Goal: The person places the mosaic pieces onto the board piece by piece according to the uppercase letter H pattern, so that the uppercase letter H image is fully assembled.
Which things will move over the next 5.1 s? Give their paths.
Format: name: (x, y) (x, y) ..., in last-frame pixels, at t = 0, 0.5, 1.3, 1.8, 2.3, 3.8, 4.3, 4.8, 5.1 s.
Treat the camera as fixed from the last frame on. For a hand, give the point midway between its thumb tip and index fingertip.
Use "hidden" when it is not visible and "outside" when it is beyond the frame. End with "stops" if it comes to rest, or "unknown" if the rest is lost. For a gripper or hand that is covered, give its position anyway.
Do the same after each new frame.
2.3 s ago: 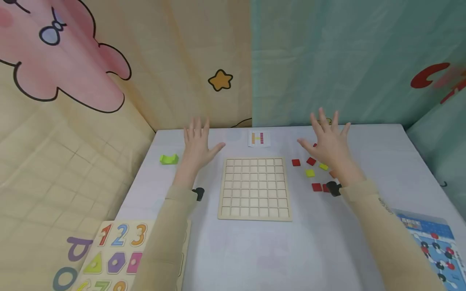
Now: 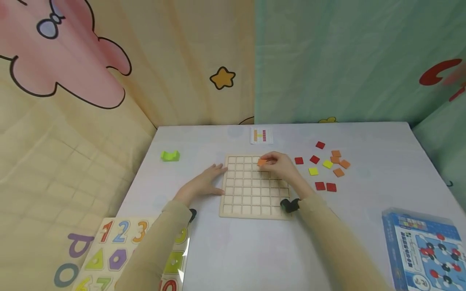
orange square tile: (262, 162) (239, 166) stops
orange square tile: (344, 164) (344, 164) (344, 164) (344, 164) (344, 164) (319, 151) (260, 159) (241, 170) (240, 174)
right hand: (260, 164) (237, 167) (240, 165) (321, 145) (347, 156) (317, 152) (258, 160) (238, 171) (237, 176)

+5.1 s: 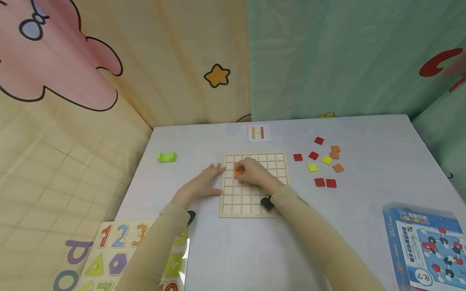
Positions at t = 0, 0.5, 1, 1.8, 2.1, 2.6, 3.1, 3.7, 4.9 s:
orange square tile: (339, 168) (339, 168) (339, 168) (339, 168) (339, 168) (338, 168) (338, 168) (304, 161) (237, 178)
right hand: (235, 175) (236, 175) (236, 171) (314, 145) (334, 153) (336, 165) (337, 167) (301, 161) (235, 178)

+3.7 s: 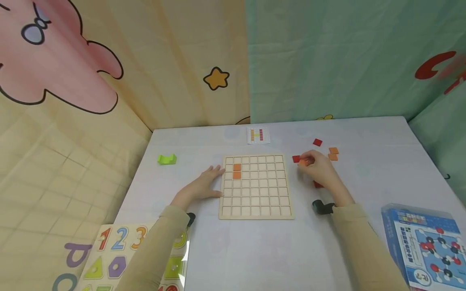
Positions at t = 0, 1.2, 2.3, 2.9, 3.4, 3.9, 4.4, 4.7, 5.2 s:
orange square tile: (303, 163) (236, 180) stops
right hand: (299, 163) (235, 180) (236, 181) (278, 151) (324, 136) (336, 141) (334, 148) (334, 149) (328, 146)

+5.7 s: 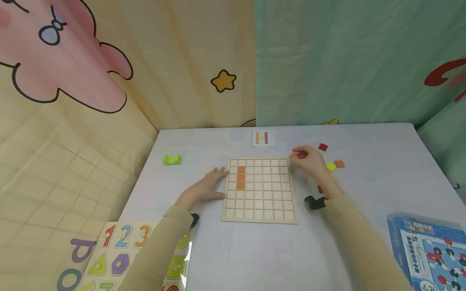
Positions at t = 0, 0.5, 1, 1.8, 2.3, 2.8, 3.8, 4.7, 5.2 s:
orange square tile: (294, 155) (257, 178) (243, 192) stops
right hand: (292, 155) (253, 181) (239, 196) (237, 196) (237, 196) (268, 167) (341, 154) (340, 165) (331, 161)

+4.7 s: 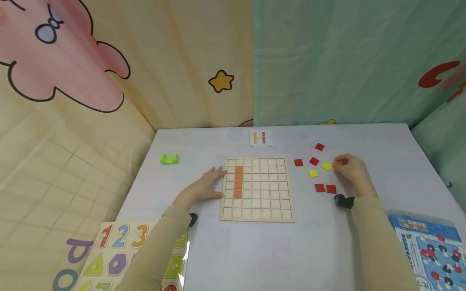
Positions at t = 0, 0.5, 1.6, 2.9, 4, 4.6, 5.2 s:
orange square tile: (336, 163) (329, 160) (238, 201) stops
right hand: (336, 164) (327, 160) (236, 203) (235, 204) (275, 166) (323, 158) (327, 164)

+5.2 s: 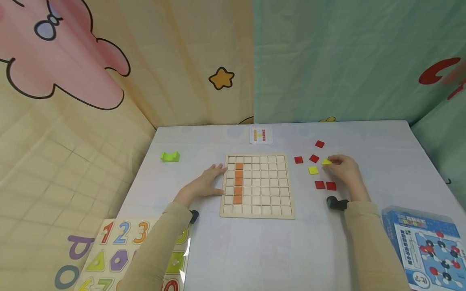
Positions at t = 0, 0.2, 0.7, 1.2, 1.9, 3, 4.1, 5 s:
yellow square tile: (327, 162) (327, 163) (327, 163) (301, 160) (253, 175) (247, 182) stops
right hand: (327, 162) (326, 164) (326, 165) (300, 161) (251, 177) (246, 183) (296, 161) (313, 170)

